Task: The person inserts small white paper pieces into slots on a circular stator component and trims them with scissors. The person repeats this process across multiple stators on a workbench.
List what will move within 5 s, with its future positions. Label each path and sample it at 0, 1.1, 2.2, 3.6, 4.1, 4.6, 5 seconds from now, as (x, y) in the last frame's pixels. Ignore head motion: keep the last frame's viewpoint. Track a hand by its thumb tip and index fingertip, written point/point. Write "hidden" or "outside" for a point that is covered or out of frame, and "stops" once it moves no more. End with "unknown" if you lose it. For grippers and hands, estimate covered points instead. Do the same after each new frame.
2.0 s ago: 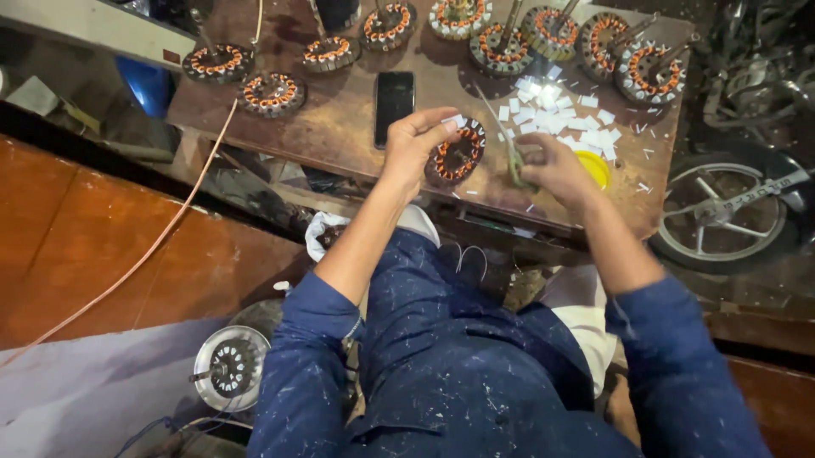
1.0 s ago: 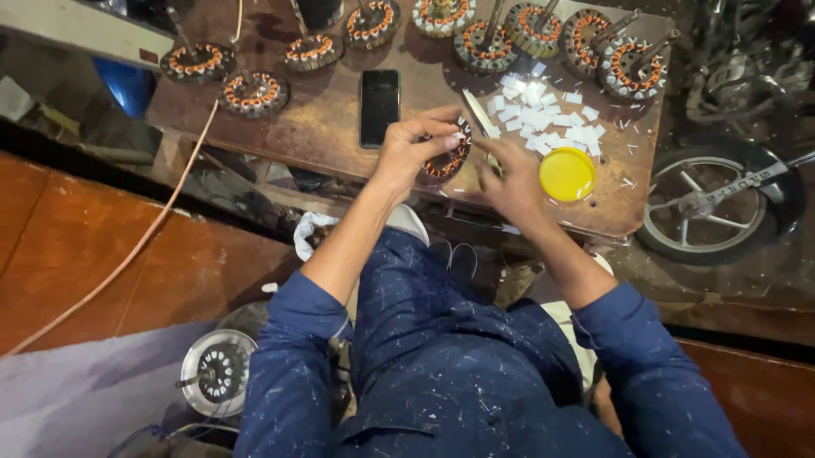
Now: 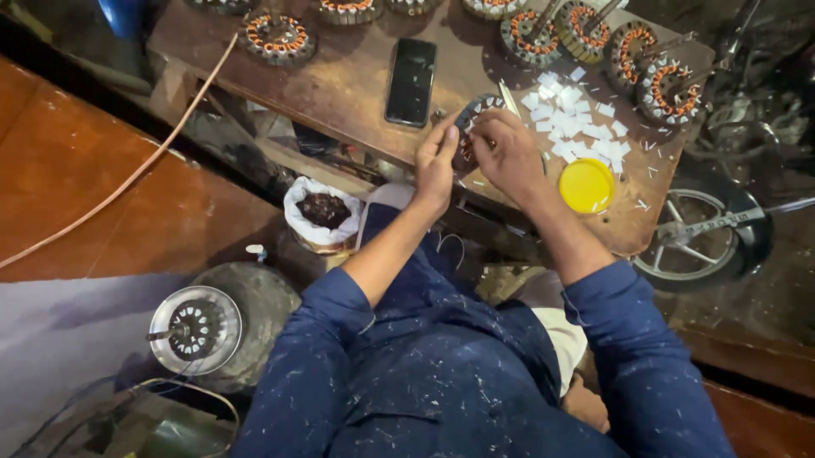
dark stator with copper windings and white slot liners: (475, 131) (475, 120) (458, 140) (473, 133) stops
green-handled scissors: (517, 117) (517, 117) (517, 117) (537, 148) (514, 160) (559, 124) (559, 124)
small white paper piece: hidden hidden (529, 88) (481, 100) (493, 109) (487, 120) (483, 128)
left hand: (451, 123)/(462, 110) (456, 118)/(465, 102) (439, 130)/(430, 123) (477, 105)/(479, 89) (488, 115)/(491, 102) (477, 136)/(481, 124) (477, 134)/(482, 123)
right hand: (476, 133)/(476, 127) (474, 122)/(476, 113) (529, 103)/(534, 93) (521, 162)/(530, 137) (466, 202)/(502, 130) (495, 178)/(500, 153) (497, 139)/(481, 126)

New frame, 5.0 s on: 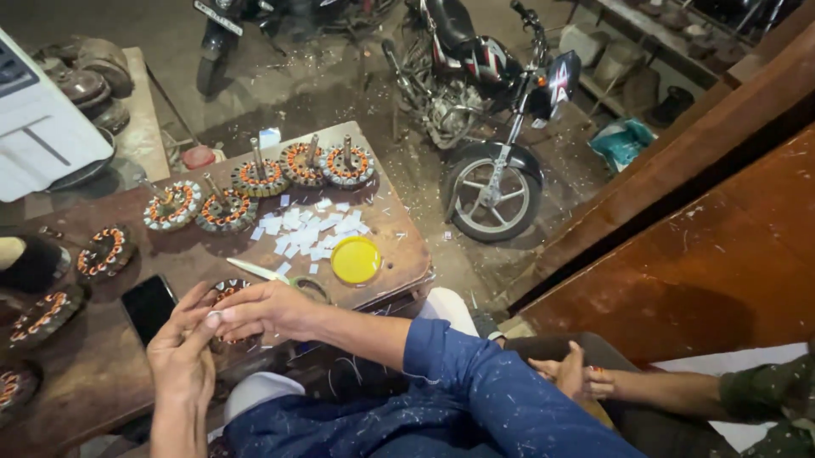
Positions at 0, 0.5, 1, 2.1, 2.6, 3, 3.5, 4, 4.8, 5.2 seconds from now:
dark stator with copper windings and white slot liners: (233, 312) (219, 324) (236, 303) (238, 310) (234, 310) (232, 309) (228, 319) (263, 316) (220, 301) (228, 299)
small white paper piece: hidden hidden hidden hidden hidden (260, 249) hidden hidden hidden (211, 282)
left hand: (216, 320)/(209, 312) (194, 329)/(174, 323) (200, 314)/(205, 296) (207, 312)/(197, 312) (202, 317)/(190, 316) (204, 321)/(194, 317) (210, 330)/(200, 324) (256, 322)/(239, 315) (209, 304)/(183, 300) (216, 282)/(205, 272)
right hand: (231, 311)/(216, 311) (224, 303)/(226, 293) (220, 306)/(218, 300) (283, 235)/(288, 223) (277, 235)/(281, 228) (260, 252)/(255, 247) (209, 313)/(179, 300) (263, 307)/(244, 295) (265, 256)/(258, 245) (281, 288)/(267, 264)

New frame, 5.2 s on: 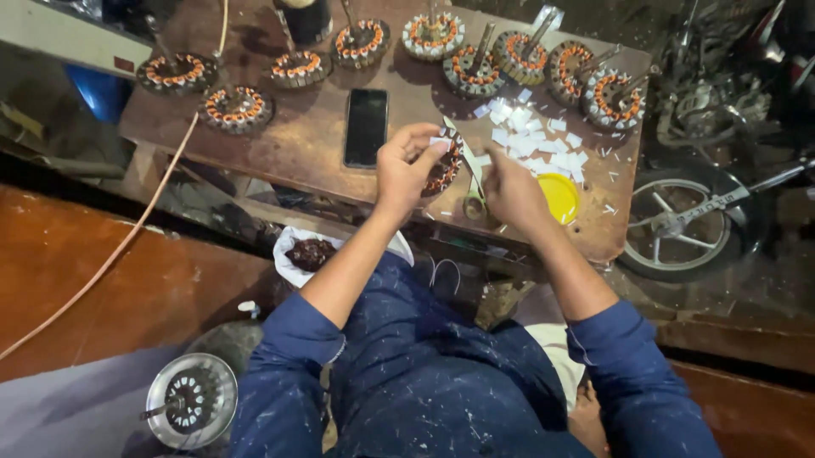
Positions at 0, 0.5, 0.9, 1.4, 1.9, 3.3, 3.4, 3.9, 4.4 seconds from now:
dark stator with copper windings and white slot liners: (437, 163) (437, 163) (437, 163) (437, 163) (437, 163) (428, 158) (428, 157) (421, 162) (453, 177)
green-handled scissors: (472, 172) (466, 210) (454, 203) stops
small white paper piece: (441, 142) (443, 146) (444, 157) (452, 166) (447, 157) hidden hidden hidden hidden
left hand: (445, 146)/(441, 130) (435, 154)/(437, 141) (439, 160)/(440, 149) (445, 172)/(446, 161) (441, 165)/(442, 154) (414, 150)/(424, 137) (415, 151)/(424, 137) (413, 151)/(424, 138) (446, 184)/(448, 153)
right hand: (476, 187)/(479, 156) (455, 240)/(471, 184) (436, 245)/(453, 177) (462, 183)/(457, 164) (456, 156)/(449, 150) (431, 145)/(437, 140) (431, 143)/(437, 139) (424, 153)/(422, 145) (469, 184)/(471, 156)

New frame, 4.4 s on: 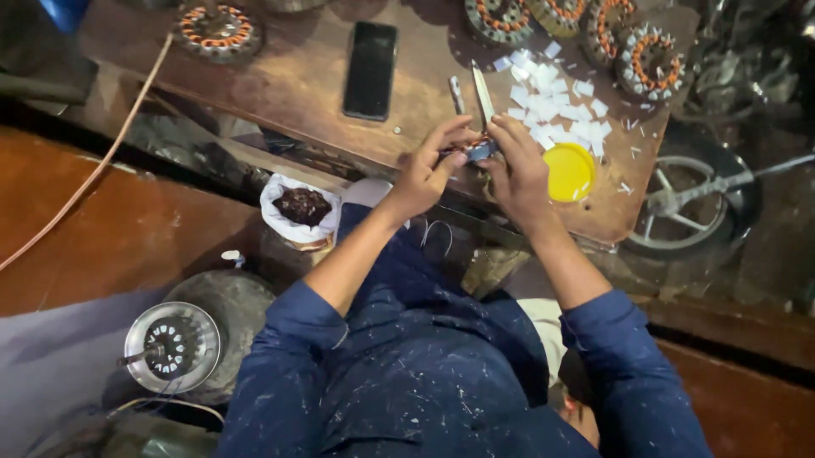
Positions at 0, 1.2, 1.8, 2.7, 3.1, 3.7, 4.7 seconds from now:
dark stator with copper windings and white slot liners: (471, 150) (443, 133) stops
green-handled scissors: (486, 112) (486, 112) (486, 112) (475, 168) (500, 130) (485, 111) (485, 111)
small white paper piece: hidden hidden (454, 105) (464, 114) (462, 118) (468, 116) hidden
left hand: (462, 157)/(467, 122) (425, 101)/(428, 91) (457, 115)/(456, 97) (458, 117)/(461, 105) (460, 124)/(463, 109) (460, 125)/(462, 116) (426, 117)/(436, 104)
right hand: (487, 159)/(494, 129) (507, 125)/(511, 113) (489, 133)/(494, 105) (443, 212)/(475, 134) (476, 176)/(490, 130) (478, 126)/(467, 117) (438, 123)/(441, 116)

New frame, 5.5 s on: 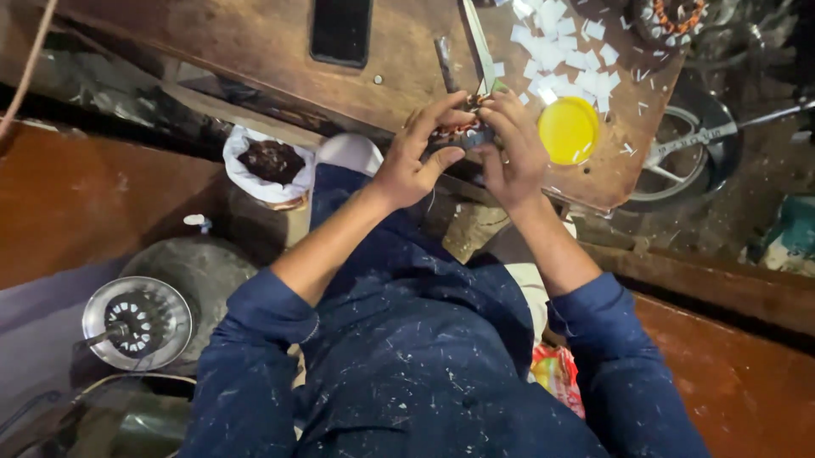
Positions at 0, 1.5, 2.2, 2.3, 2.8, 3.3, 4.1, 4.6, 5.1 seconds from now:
dark stator with copper windings and white slot liners: (463, 131) (434, 103) (434, 103) (434, 103) (434, 103) (434, 103) (434, 103) (423, 84) (421, 82)
green-handled scissors: (485, 61) (485, 61) (485, 109) (491, 105) (479, 146) (485, 75) stops
left hand: (461, 151)/(457, 94) (419, 48)/(417, 29) (452, 62)/(452, 41) (449, 58)/(449, 39) (446, 69)/(449, 49) (460, 87)/(468, 44) (419, 57)/(421, 34) (405, 65)/(420, 51) (401, 58)/(416, 43)
right hand: (481, 137)/(488, 109) (505, 76)/(501, 71) (484, 133)/(491, 100) (478, 135)/(479, 86) (438, 176)/(467, 92) (484, 100)/(487, 76) (475, 74)/(479, 71) (431, 67)/(435, 61) (437, 65)/(439, 54)

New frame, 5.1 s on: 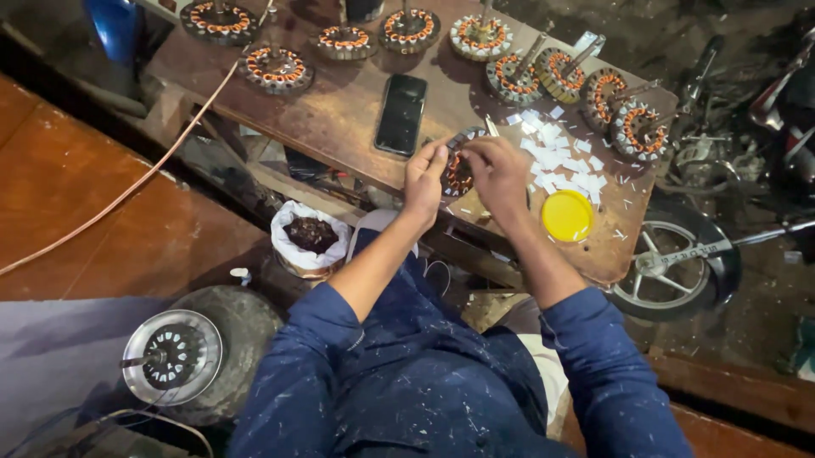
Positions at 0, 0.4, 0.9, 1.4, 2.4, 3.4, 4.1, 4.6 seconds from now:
dark stator with copper windings and white slot liners: (460, 163) (464, 163) (476, 169) (476, 169) (466, 170) (491, 194) (468, 168) (468, 161)
small white paper piece: hidden (479, 219) (478, 179) (481, 156) (466, 151) hidden hidden hidden
left hand: (443, 147)/(455, 138) (445, 146)/(456, 137) (475, 171)/(473, 171) (452, 155)/(454, 139) (459, 159)/(468, 146) (484, 208)/(489, 178) (467, 154)/(461, 131) (476, 166)/(474, 159)
right hand: (472, 153)/(474, 145) (487, 223)/(484, 211) (484, 187)/(491, 164) (482, 171)/(486, 164) (473, 164)/(476, 153) (504, 206)/(511, 180) (539, 169)/(538, 160) (494, 165)/(483, 164)

